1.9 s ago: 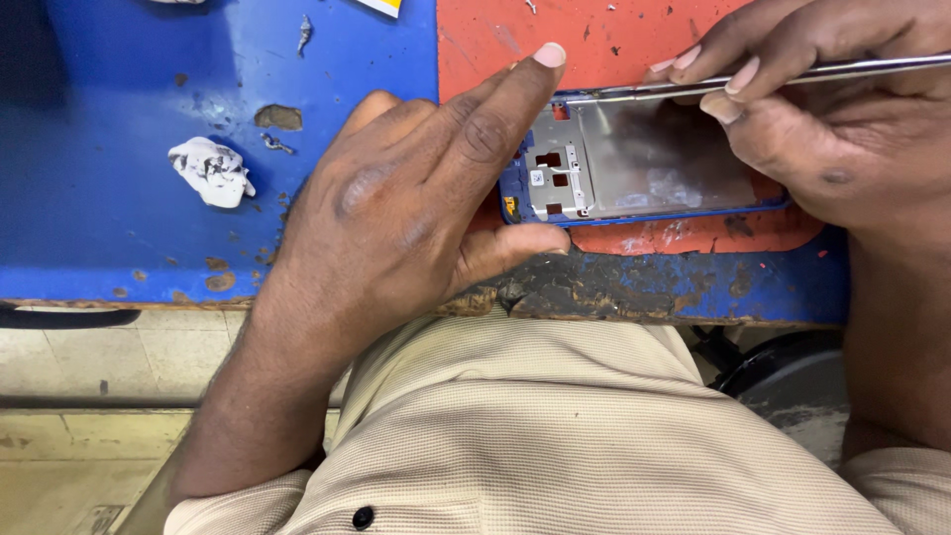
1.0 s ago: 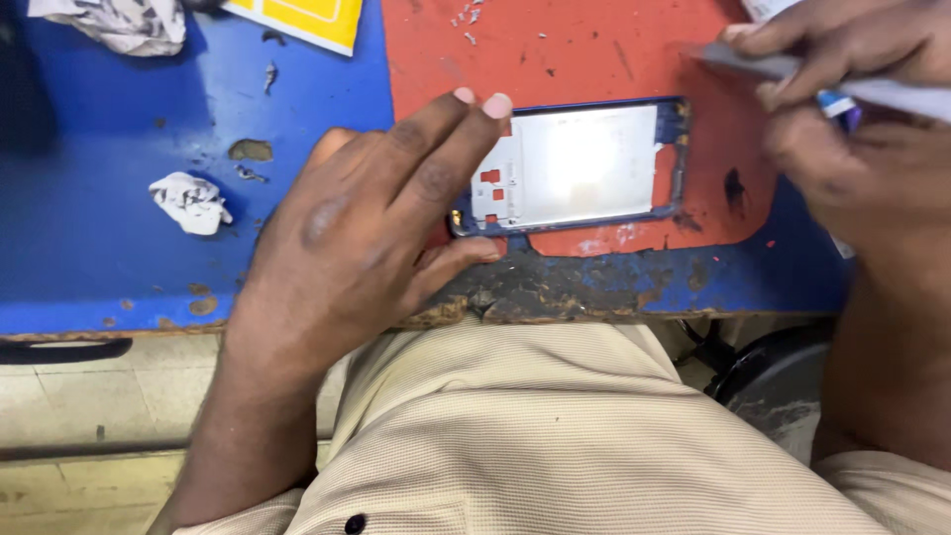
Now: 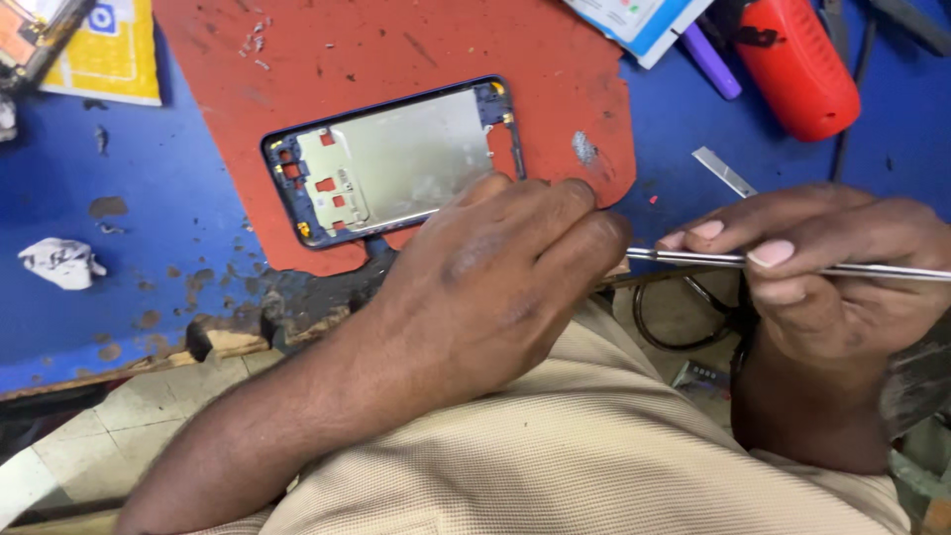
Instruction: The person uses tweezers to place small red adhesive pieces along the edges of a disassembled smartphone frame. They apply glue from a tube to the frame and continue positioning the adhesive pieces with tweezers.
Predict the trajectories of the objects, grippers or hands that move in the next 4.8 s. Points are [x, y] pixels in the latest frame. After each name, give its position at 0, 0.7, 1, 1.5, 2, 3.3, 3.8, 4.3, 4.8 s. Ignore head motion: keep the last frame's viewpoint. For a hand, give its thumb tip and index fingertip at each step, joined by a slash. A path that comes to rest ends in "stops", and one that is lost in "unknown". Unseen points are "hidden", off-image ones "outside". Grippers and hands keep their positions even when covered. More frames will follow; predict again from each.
metal tweezers: [802, 267] [695, 186] [732, 179] stops
small cutter blade: [724, 172] [724, 172] [728, 171] [799, 209] hidden [662, 199] stops
left hand: [609, 272]/[621, 240] [594, 303]/[623, 264] [605, 297]/[629, 268] [600, 286]/[620, 261] [590, 285]/[610, 258] [616, 263]/[633, 227] [619, 265]/[641, 223] [623, 264]/[646, 217] [627, 258]/[649, 214]
right hand: [785, 280]/[769, 255] [701, 221]/[747, 193] [745, 193]/[766, 185] [803, 220]/[820, 220] [720, 228]/[746, 218] [679, 215]/[689, 195] [683, 219]/[692, 198] [677, 219]/[689, 200] [678, 221]/[685, 202]

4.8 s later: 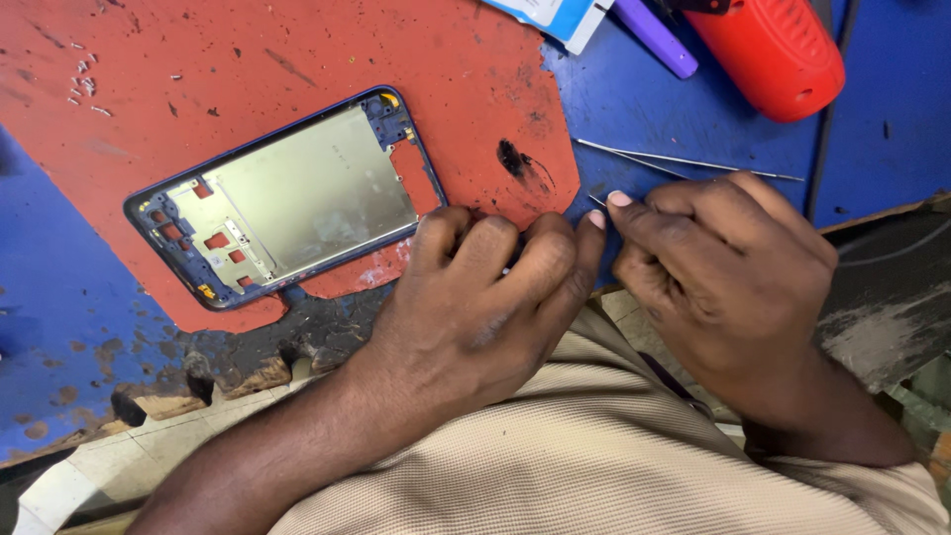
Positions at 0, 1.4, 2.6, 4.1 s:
metal tweezers: [689, 162] [689, 162] [770, 232] outside
small cutter blade: [599, 202] [672, 199] [649, 209] [649, 209]
blue and white glue tube: [556, 16] [556, 16] [556, 16] outside
blue smartphone frame: [285, 198] [285, 198] [285, 198] [310, 228]
left hand: [566, 274]/[584, 222] [556, 291]/[596, 231] [253, 318]/[242, 314] [202, 395]/[3, 292]
right hand: [623, 222]/[623, 204] [689, 214]/[714, 211] [702, 223]/[769, 208] outside

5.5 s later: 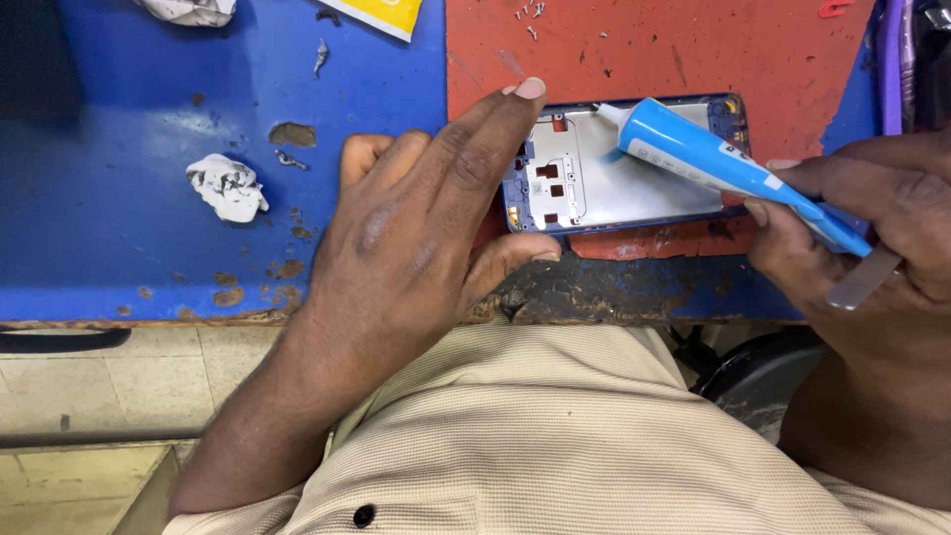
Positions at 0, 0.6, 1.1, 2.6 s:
metal tweezers: [869, 273] [937, 234] outside [927, 307]
blue and white glue tube: [713, 160] [884, 42] [866, 108] [866, 108]
left hand: [561, 262]/[517, 94] [559, 261]/[522, 91] [541, 258]/[530, 110] [543, 247]/[551, 103]
right hand: [741, 197]/[791, 179] [875, 116]/[882, 84] outside [847, 289]/[865, 276]

